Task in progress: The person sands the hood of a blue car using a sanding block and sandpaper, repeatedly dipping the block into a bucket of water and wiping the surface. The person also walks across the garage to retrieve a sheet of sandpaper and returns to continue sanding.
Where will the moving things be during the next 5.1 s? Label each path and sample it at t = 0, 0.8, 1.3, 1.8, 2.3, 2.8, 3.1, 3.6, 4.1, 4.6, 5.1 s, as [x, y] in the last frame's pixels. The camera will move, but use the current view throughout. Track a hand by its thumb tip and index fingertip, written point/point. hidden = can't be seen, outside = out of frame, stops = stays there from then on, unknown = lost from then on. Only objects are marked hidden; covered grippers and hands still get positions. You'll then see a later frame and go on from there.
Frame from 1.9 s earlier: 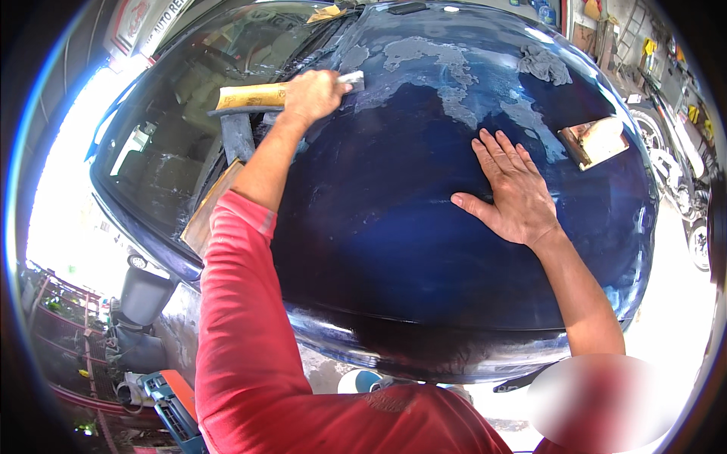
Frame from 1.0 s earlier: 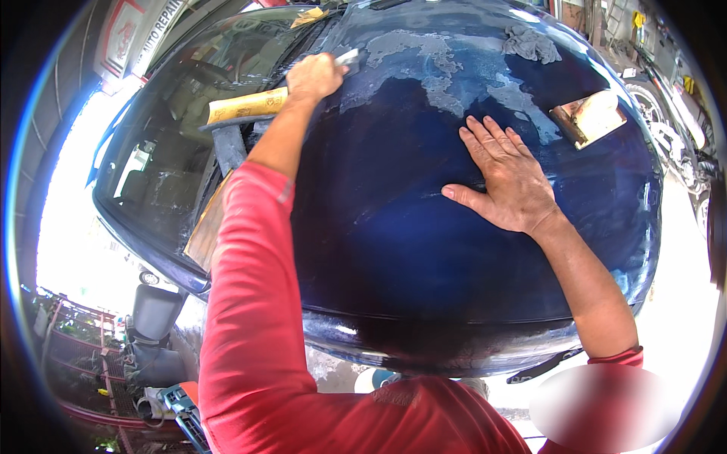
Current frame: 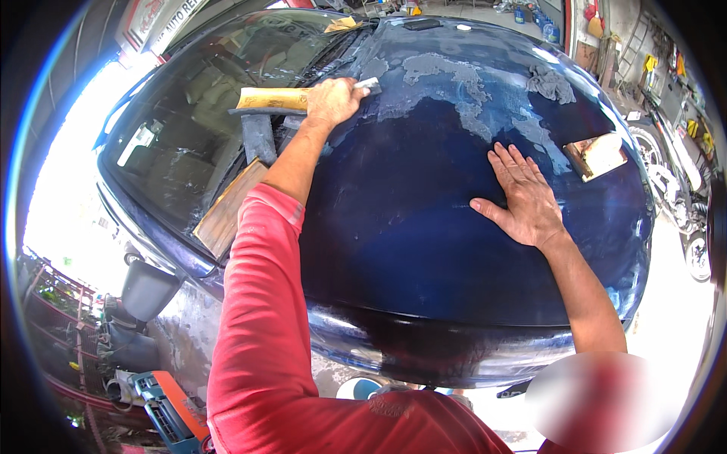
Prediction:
gray square sandpaper sheet: [368, 86] [421, 65] [415, 79] [449, 73] [488, 108] [486, 98] [473, 72] [480, 100] [488, 113] [489, 99] [488, 76]
left hand: [366, 90]/[352, 89] [418, 74]/[406, 68] [412, 82]/[402, 79] [450, 85]/[436, 76] [481, 108]/[465, 103] [480, 103]/[467, 96] [470, 80]/[459, 71] [484, 111]/[467, 99] [490, 113]/[466, 106] [490, 104]/[469, 94] [489, 91]/[469, 81]
right hand: [469, 204]/[495, 153] [469, 208]/[492, 156] [469, 206]/[493, 154] [469, 206]/[493, 155] [479, 213]/[494, 157] [502, 215]/[520, 155] stops

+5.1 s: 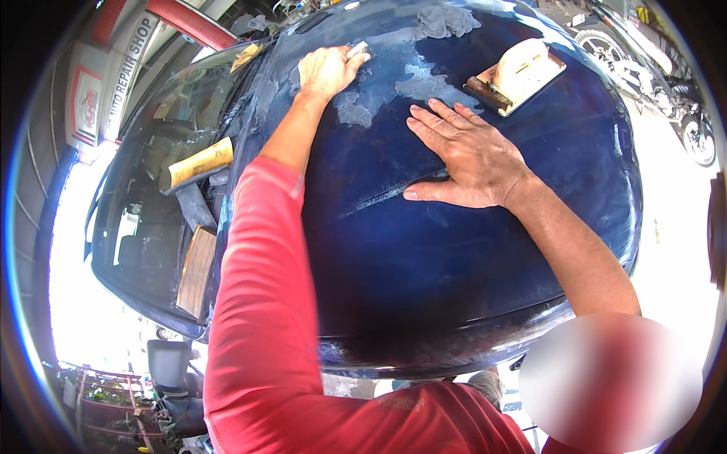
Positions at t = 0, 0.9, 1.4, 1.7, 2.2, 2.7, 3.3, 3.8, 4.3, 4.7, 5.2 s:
gray square sandpaper sheet: [357, 51] [371, 58] [382, 75] [361, 30] [216, 222] [180, 334] [270, 240] [284, 256] [284, 256] [284, 256] hidden
left hand: [369, 65]/[350, 64] [386, 71]/[365, 67] [392, 76]/[367, 78] [372, 38]/[351, 31] [203, 245]/[200, 211] [182, 346]/[167, 331] [275, 259]/[261, 225] [618, 364]/[632, 303] [661, 259]/[655, 238] [664, 153]/[653, 140] [612, 141]/[606, 153]

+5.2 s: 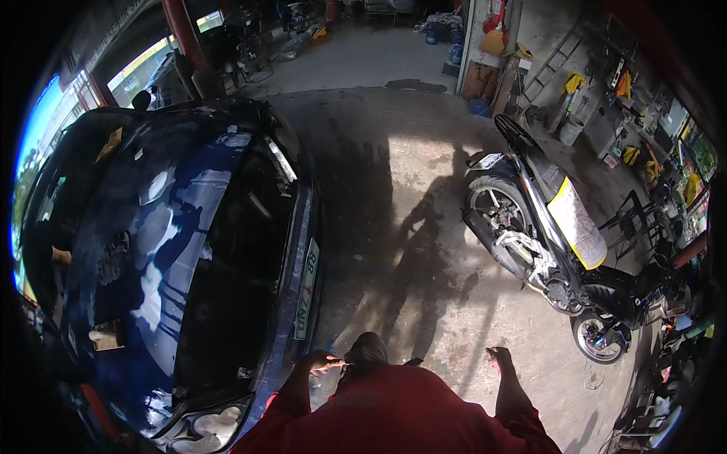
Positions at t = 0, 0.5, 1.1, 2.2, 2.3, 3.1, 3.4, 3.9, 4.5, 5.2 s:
left hand: [343, 360]/[338, 363] [341, 276]/[338, 280] [353, 178]/[351, 185] [336, 92]/[336, 95] [336, 90]/[336, 94] [327, 61]/[326, 63] [332, 52]/[332, 54] [331, 50]/[332, 52] [333, 35]/[333, 36] [335, 34]/[335, 35]
right hand: [487, 348]/[490, 356] [459, 273]/[460, 279] [449, 167]/[452, 175] [400, 90]/[402, 92] [397, 84]/[399, 86] [380, 55]/[380, 57] [379, 55]/[378, 56] [361, 27]/[362, 29] [367, 35]/[367, 36] [361, 20]/[362, 22]

